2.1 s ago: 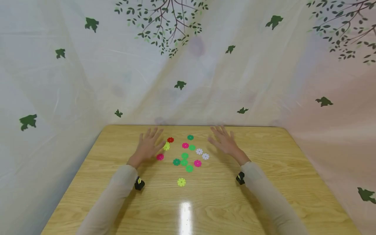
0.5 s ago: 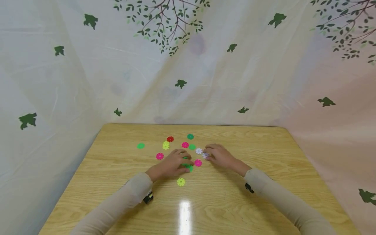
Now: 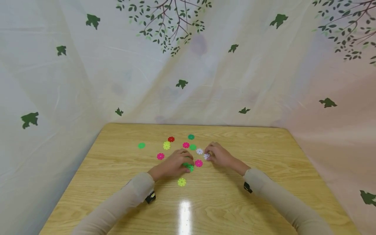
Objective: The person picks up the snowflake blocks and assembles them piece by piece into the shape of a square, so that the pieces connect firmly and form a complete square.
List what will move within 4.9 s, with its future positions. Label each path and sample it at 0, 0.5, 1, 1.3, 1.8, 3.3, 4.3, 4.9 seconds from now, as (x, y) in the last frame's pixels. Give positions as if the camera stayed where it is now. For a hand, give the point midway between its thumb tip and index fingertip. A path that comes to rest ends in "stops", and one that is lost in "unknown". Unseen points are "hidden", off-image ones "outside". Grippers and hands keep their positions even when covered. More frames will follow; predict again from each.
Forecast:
light green snowflake block: (191, 168) (192, 168) (190, 160) (189, 152) (190, 145) (190, 134) (188, 135) (184, 133)
white snowflake block: (207, 157) (208, 156) (207, 153) (207, 147) (202, 139) (196, 131) (194, 133) (191, 133)
left hand: (193, 169) (194, 169) (192, 158) (190, 150) (191, 141) (190, 132) (191, 135) (187, 134)
right hand: (206, 157) (207, 156) (207, 152) (207, 146) (202, 138) (196, 131) (195, 134) (195, 137)

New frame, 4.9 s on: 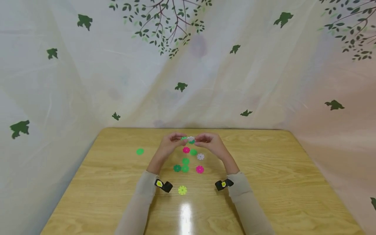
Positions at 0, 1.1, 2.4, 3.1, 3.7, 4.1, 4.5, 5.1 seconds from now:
light green snowflake block: (184, 138) (173, 133) (174, 134) (177, 136) (179, 138) (180, 139) stops
white snowflake block: (191, 138) (179, 132) (180, 132) (183, 135) (185, 136) stops
pink snowflake block: (200, 169) (200, 170) (199, 159) (197, 137) (194, 134) (192, 135) stops
left hand: (187, 139) (177, 133) (177, 133) (181, 137) (182, 137) (182, 138) stops
right hand: (196, 142) (199, 169) (198, 157) (198, 135) (194, 132) (193, 133) stops

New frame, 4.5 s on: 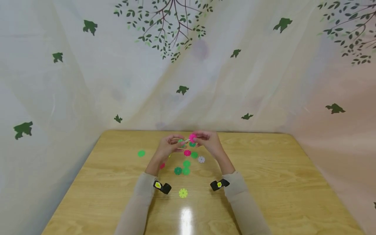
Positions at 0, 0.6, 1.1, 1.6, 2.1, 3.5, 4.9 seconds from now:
light green snowflake block: (181, 141) (181, 143) (181, 144) (181, 142) (181, 140) (162, 137) (163, 138)
pink snowflake block: (193, 138) (192, 139) (191, 140) (190, 139) (189, 137) (174, 134) (174, 135)
yellow snowflake block: (183, 193) (183, 193) (183, 193) (183, 193) (183, 193) (183, 193) (183, 181)
left hand: (185, 141) (186, 141) (186, 142) (187, 140) (187, 138) (173, 132) (175, 132)
right hand: (193, 136) (192, 137) (191, 138) (192, 137) (190, 136) (183, 187) (184, 183)

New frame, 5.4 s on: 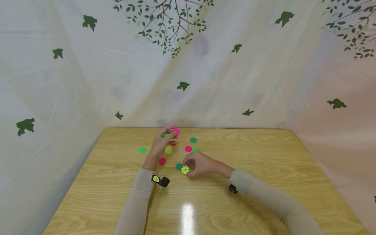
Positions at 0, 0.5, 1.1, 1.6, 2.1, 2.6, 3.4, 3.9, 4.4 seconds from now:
light green snowflake block: (166, 135) (169, 137) (173, 137) (176, 137) stops
pink snowflake block: (176, 132) (180, 135) (184, 136) (186, 134) stops
yellow snowflake block: (185, 170) (186, 163) (193, 138) (195, 133) stops
left hand: (177, 130) (181, 134) (185, 134) (188, 134) stops
right hand: (186, 171) (187, 161) (194, 136) (197, 132) (196, 132) stops

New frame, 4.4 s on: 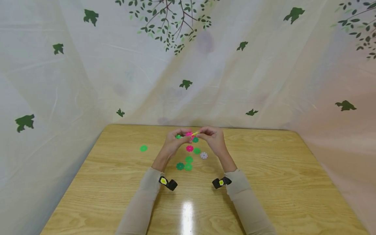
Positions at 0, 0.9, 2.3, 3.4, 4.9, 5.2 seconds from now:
white snowflake block: (204, 155) (204, 155) (204, 155) (205, 158) (196, 130) (196, 131)
right hand: (197, 134) (196, 134) (203, 155) (205, 157) (197, 128) (197, 129)

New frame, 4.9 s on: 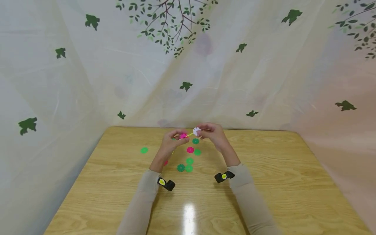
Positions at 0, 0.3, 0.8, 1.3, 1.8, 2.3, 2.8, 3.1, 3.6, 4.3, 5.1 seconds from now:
pink snowflake block: (183, 136) (184, 135) (183, 136) (182, 135) (183, 135) (183, 136) (183, 137) (183, 137) (178, 135) stops
yellow snowflake block: (190, 134) (190, 134) (191, 135) (189, 135) (190, 135) (190, 136) (190, 136) (189, 137) (184, 134) stops
white snowflake block: (197, 131) (196, 132) (195, 133) (194, 132) (194, 133) (194, 134) (194, 134) (193, 135) (189, 131) stops
right hand: (198, 130) (197, 130) (196, 130) (196, 130) (196, 130) (195, 132) (195, 132) (195, 133) (194, 143) (192, 168) (190, 169)

